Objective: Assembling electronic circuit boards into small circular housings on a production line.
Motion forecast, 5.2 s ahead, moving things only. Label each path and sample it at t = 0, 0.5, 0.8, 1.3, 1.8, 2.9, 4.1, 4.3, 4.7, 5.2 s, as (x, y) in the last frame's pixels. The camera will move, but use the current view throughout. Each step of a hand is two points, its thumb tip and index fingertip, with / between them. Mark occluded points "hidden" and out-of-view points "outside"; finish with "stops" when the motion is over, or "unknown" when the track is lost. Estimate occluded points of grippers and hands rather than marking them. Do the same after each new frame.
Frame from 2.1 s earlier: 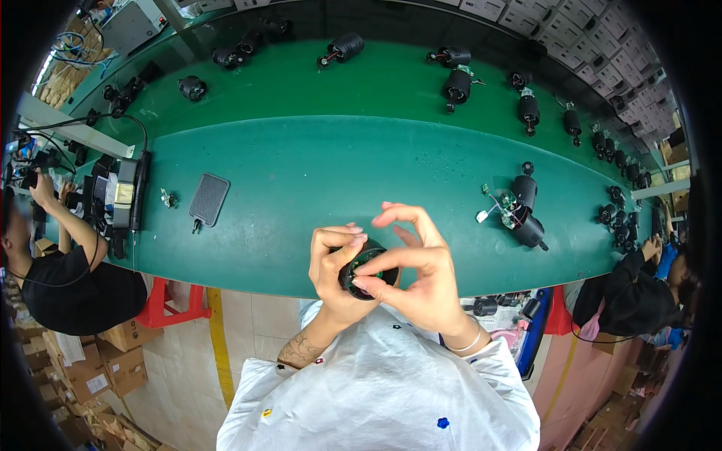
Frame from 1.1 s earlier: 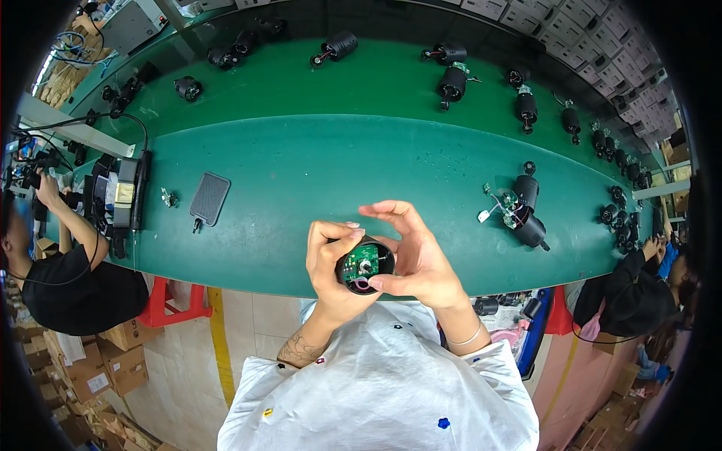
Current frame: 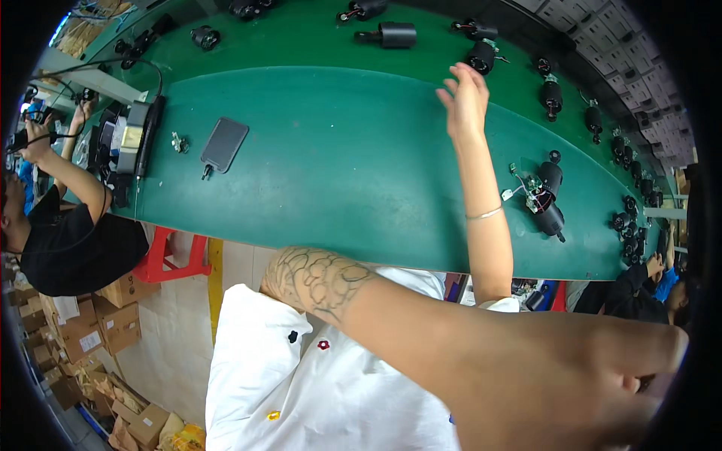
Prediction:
black cylindrical housing with circuit board: (482, 56) (474, 54) (473, 54) (455, 87) (469, 99) (440, 266) (413, 241) (423, 262) (414, 276) (413, 229)
left hand: (400, 258)/(384, 200) (405, 262)/(397, 195) (385, 260)/(368, 185) (405, 273)/(397, 210) (476, 316)/(495, 264) (435, 301)/(455, 237) (418, 280)/(422, 232) (414, 285)/(421, 242) (419, 316)/(436, 264) (412, 272)/(402, 213)
right hand: (456, 68)/(454, 62) (449, 70)/(453, 63) (448, 75)/(458, 66) (465, 114)/(463, 104) (465, 133)/(466, 119) (475, 210)/(469, 181) (463, 213)/(468, 215) (450, 216)/(468, 225) (399, 217)/(398, 232) (442, 215)/(444, 203)

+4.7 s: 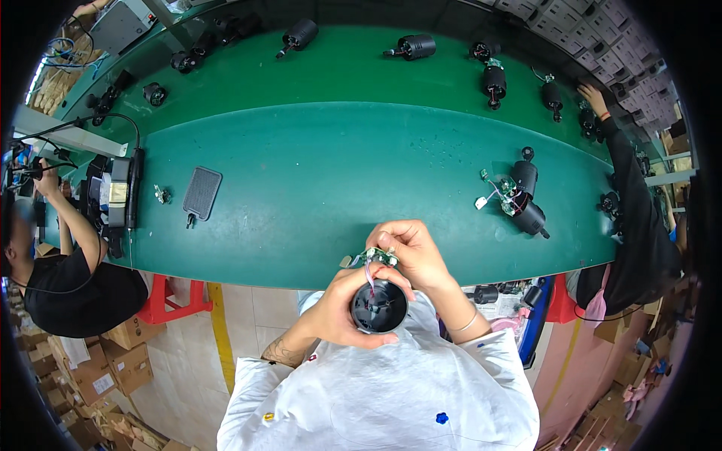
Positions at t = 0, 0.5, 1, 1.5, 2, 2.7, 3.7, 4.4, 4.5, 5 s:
black cylindrical housing with circuit board: (378, 306) (370, 264) (369, 275) (372, 273) (378, 278) (368, 276) (367, 267) (368, 267) (370, 266) (392, 247)
left hand: (396, 338)/(405, 288) (385, 298)/(370, 242) (393, 301)/(380, 241) (388, 289)/(380, 239) (407, 291)/(394, 228) (400, 269)/(354, 226) (392, 258)/(355, 208) (394, 270)/(333, 210) (396, 268)/(340, 207) (295, 326)/(254, 237)
right hand: (366, 248)/(368, 261) (407, 240)/(406, 229) (404, 248)/(405, 243) (391, 271)/(387, 269) (396, 283)/(387, 280) (389, 284)/(377, 282) (371, 277)/(366, 270) (364, 281)/(363, 242) (365, 281)/(363, 240) (401, 256)/(401, 216)

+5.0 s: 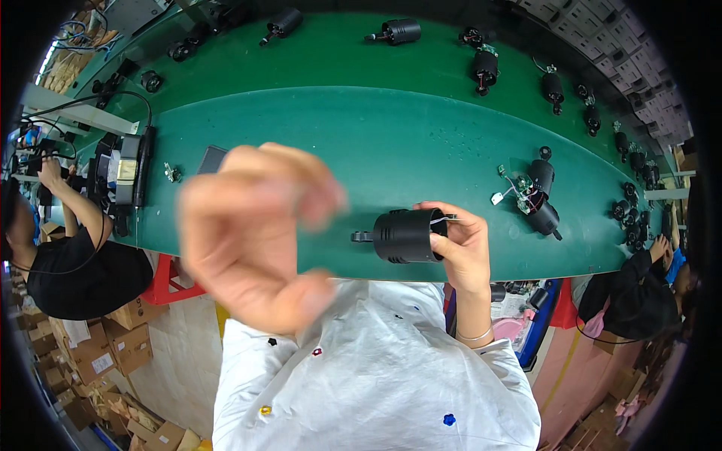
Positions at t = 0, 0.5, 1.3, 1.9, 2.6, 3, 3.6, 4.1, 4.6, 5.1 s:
black cylindrical housing with circuit board: (408, 236) (405, 242) (421, 240) (432, 239) (441, 236) (437, 233) (441, 232) (451, 238) (440, 256) (432, 256)
left hand: (317, 311)/(279, 206) (594, 328)/(618, 293) (551, 411)/(601, 409) unknown
right hand: (417, 245)/(420, 204) (417, 251)/(418, 213) (447, 251)/(453, 212) (446, 250)/(449, 211) (450, 248)/(458, 210) (447, 245)/(453, 211) (457, 248)/(460, 210) (461, 248)/(468, 214) (448, 263)/(452, 226) (452, 250)/(459, 218)

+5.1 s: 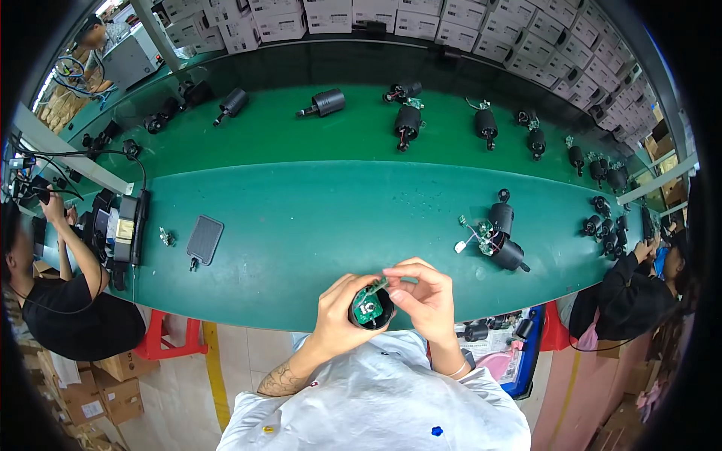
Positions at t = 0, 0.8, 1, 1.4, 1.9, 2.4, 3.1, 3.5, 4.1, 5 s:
black cylindrical housing with circuit board: (370, 307) (358, 303) (362, 309) (368, 309) (375, 313) (378, 304) (387, 295) (391, 293) (385, 278) (335, 118)
black cylindrical housing with circuit board: (407, 122) (407, 122) (407, 122) (407, 122) (407, 122) (407, 122) (407, 122) (407, 122) (407, 122) (392, 122)
left hand: (386, 316)/(378, 273) (384, 309)/(362, 284) (388, 315)/(363, 292) (390, 307)/(365, 290) (388, 307)/(370, 296) (390, 301)/(373, 292) (391, 295)/(378, 284) (399, 299)/(380, 282) (389, 281)/(371, 257) (345, 308)/(304, 276)
right hand: (385, 299)/(389, 270) (371, 318)/(374, 308) (364, 321)/(365, 314) (363, 319)/(365, 314) (366, 324)/(367, 318) (371, 322)/(374, 316) (368, 321)/(383, 266) (378, 325)/(387, 265) (378, 290)/(384, 252) (374, 150)/(377, 136)

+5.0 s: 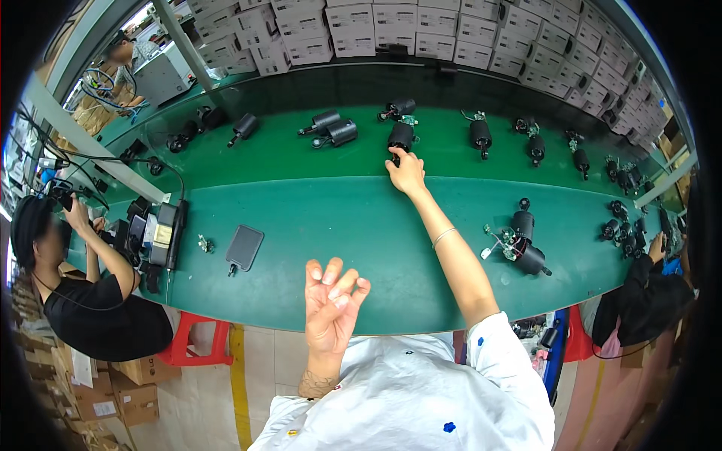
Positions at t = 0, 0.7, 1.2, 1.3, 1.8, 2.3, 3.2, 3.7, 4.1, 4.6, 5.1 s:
black cylindrical housing with circuit board: (400, 136) (421, 166) (390, 266) (394, 268) (422, 306) (415, 280) (415, 273) (425, 274) (418, 280) (419, 283) (420, 289)
left hand: (345, 302)/(310, 272) (360, 317)/(330, 282) (405, 293)/(386, 245) (407, 311)/(395, 258) (423, 358)/(433, 311) (387, 343)/(415, 290) (423, 324)/(411, 277) (427, 341)/(424, 279) (428, 331)/(425, 284) (435, 318)/(431, 285) (433, 320)/(433, 291)
right hand: (390, 164)/(393, 151) (423, 198)/(422, 188) (406, 325)/(403, 321) (430, 315)/(426, 311) (430, 272)/(419, 274) (454, 271)/(456, 248) (445, 271)/(448, 262) (438, 291)/(438, 284) (437, 295)/(436, 292) (435, 304)/(428, 305) (438, 310)/(429, 311)

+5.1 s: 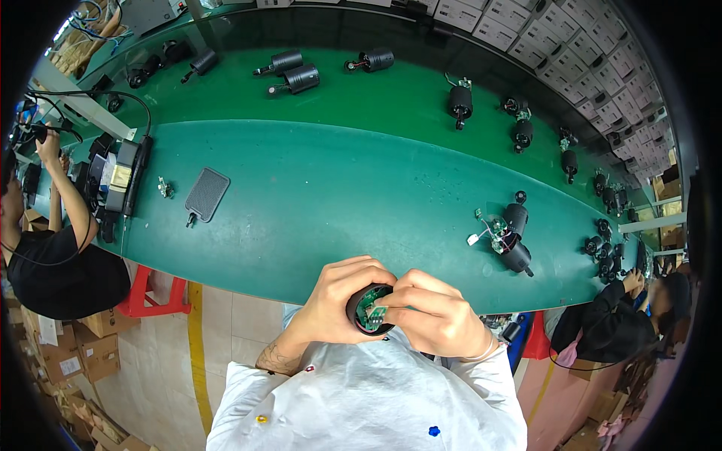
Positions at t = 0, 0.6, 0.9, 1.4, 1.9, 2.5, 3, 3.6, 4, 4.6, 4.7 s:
black cylindrical housing with circuit board: (372, 309) (370, 303) (373, 292) (367, 298) (363, 291) (378, 279) (370, 271) (380, 284) (375, 281) (383, 280) (384, 280)
left hand: (389, 321)/(394, 289) (380, 320)/(387, 285) (383, 315)/(388, 274) (383, 318)/(370, 210) (379, 313)/(364, 204) (393, 299)/(372, 203) (391, 284)/(379, 241) (396, 280)/(378, 254) (394, 272)/(378, 252) (399, 276)/(391, 256) (402, 280)/(391, 255)
right hand: (397, 315)/(384, 317) (392, 309)/(382, 312) (390, 297)/(382, 298) (371, 304)/(368, 271) (363, 298)/(356, 266) (374, 289)/(376, 256) (379, 284)/(387, 272) (375, 291)/(379, 286) (374, 291)/(379, 280) (373, 295)/(388, 231) (375, 294)/(389, 229)

